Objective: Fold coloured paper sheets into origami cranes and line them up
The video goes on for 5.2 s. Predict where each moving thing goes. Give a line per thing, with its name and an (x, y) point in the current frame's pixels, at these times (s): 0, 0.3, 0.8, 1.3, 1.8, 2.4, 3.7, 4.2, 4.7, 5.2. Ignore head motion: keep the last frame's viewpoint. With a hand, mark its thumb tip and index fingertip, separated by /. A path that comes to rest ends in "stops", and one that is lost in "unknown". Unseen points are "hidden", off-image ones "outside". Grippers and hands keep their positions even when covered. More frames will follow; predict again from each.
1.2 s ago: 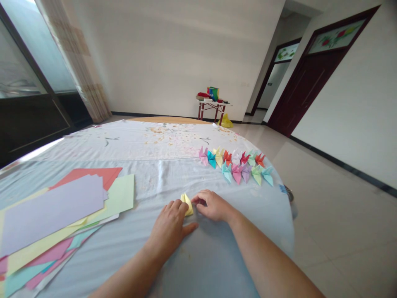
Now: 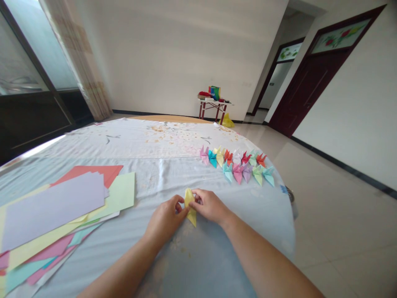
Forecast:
left hand: (187, 207)/(185, 205) (185, 208)/(184, 203) (185, 209)/(183, 203) (185, 209)/(184, 201) (186, 211)/(191, 210) (184, 217)/(189, 218) (184, 227)/(195, 214) (185, 219)/(190, 219) (186, 209)/(191, 207) (189, 196)/(189, 198)
right hand: (191, 204)/(188, 197) (192, 203)/(193, 200) (192, 205)/(193, 203) (193, 204)/(192, 203) (197, 212)/(194, 210) (197, 211)/(191, 211) (193, 207)/(192, 205) (193, 206)/(195, 203) (192, 207)/(195, 202) (192, 196)/(195, 186)

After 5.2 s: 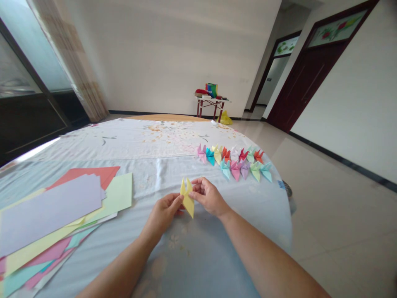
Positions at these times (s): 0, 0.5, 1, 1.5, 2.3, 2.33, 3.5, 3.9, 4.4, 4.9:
yellow origami crane: (187, 199) (183, 197) (184, 197) (183, 207) (186, 215) (186, 215) (185, 219) (184, 218) (184, 220) (185, 224)
left hand: (186, 195)/(187, 197) (186, 196)/(188, 200) (187, 197)/(187, 200) (188, 198)/(191, 203) (194, 205)/(196, 210) (194, 205)/(196, 210) (195, 204)/(190, 215) (194, 205)/(191, 215) (197, 208)/(191, 216) (198, 211)/(191, 219)
right hand: (190, 195)/(192, 185) (188, 198)/(190, 188) (188, 201)/(189, 194) (190, 196)/(190, 197) (195, 196)/(190, 200) (195, 196)/(191, 200) (194, 201)/(195, 200) (194, 203)/(194, 201) stops

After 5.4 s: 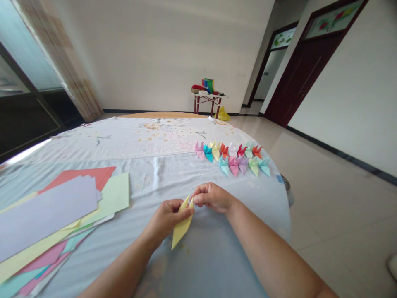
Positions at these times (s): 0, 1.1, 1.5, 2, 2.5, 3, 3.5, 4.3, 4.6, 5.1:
yellow origami crane: (182, 223) (183, 220) (184, 221) (185, 218) (184, 218) (179, 223) (182, 219) (187, 198) stops
left hand: (196, 209)/(190, 217) (195, 205)/(189, 214) (196, 206)/(188, 216) (193, 201)/(192, 212) (194, 201)/(191, 214) (190, 204)/(187, 215) (191, 200)/(192, 209) (188, 205)/(191, 195) stops
right hand: (194, 202)/(192, 201) (189, 200)/(190, 200) (190, 191)/(189, 192) (189, 197)/(189, 190) (193, 188)/(191, 189) (191, 197)/(191, 197) (193, 192)/(192, 191) (190, 195)/(190, 191) stops

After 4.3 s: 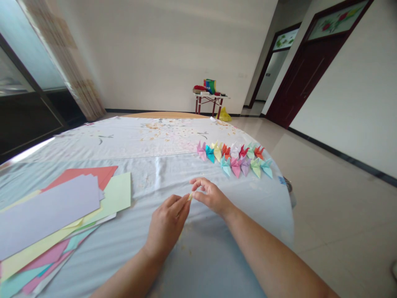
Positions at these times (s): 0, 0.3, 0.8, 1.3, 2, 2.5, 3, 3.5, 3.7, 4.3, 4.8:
yellow origami crane: (190, 199) (189, 199) (190, 198) (184, 217) (182, 213) (184, 212) (187, 217) (186, 221) stops
left hand: (191, 205)/(194, 196) (189, 205)/(192, 195) (189, 205)/(192, 196) (189, 200)/(191, 196) (188, 194)/(190, 193) (189, 196)/(191, 200) (192, 198)/(194, 207) (195, 203)/(193, 211) stops
right hand: (193, 195)/(192, 191) (192, 195)/(192, 193) (193, 195)/(193, 194) (193, 196)/(191, 190) (196, 184)/(191, 185) (191, 195)/(188, 195) (193, 195)/(188, 195) (194, 199)/(192, 201) stops

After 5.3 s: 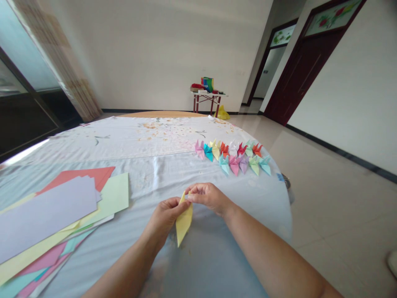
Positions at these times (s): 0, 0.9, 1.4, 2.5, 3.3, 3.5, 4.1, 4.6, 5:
left hand: (192, 200)/(189, 210) (189, 197)/(190, 205) (190, 199)/(190, 208) (190, 199)/(193, 198) (189, 198)/(192, 194) (189, 198)/(193, 195) (189, 199)/(193, 200) stops

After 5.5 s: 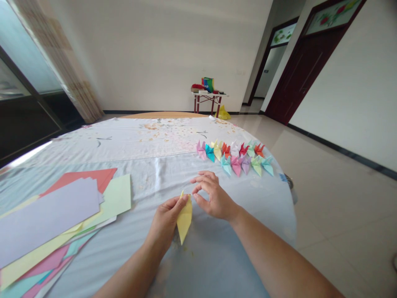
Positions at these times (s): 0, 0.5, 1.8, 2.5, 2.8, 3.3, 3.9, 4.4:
left hand: (188, 198)/(193, 201) (188, 198)/(192, 197) (187, 197)/(188, 200) (190, 198)/(190, 201) (191, 199)/(191, 202) (189, 198)/(188, 202) (188, 198)/(187, 202) (180, 192)/(185, 194)
right hand: (195, 198)/(194, 196) (193, 198)/(192, 199) (195, 196)/(191, 197) (193, 197)/(192, 198) (194, 198)/(193, 200) (193, 194)/(191, 199) (192, 197)/(189, 200) (188, 204)/(188, 205)

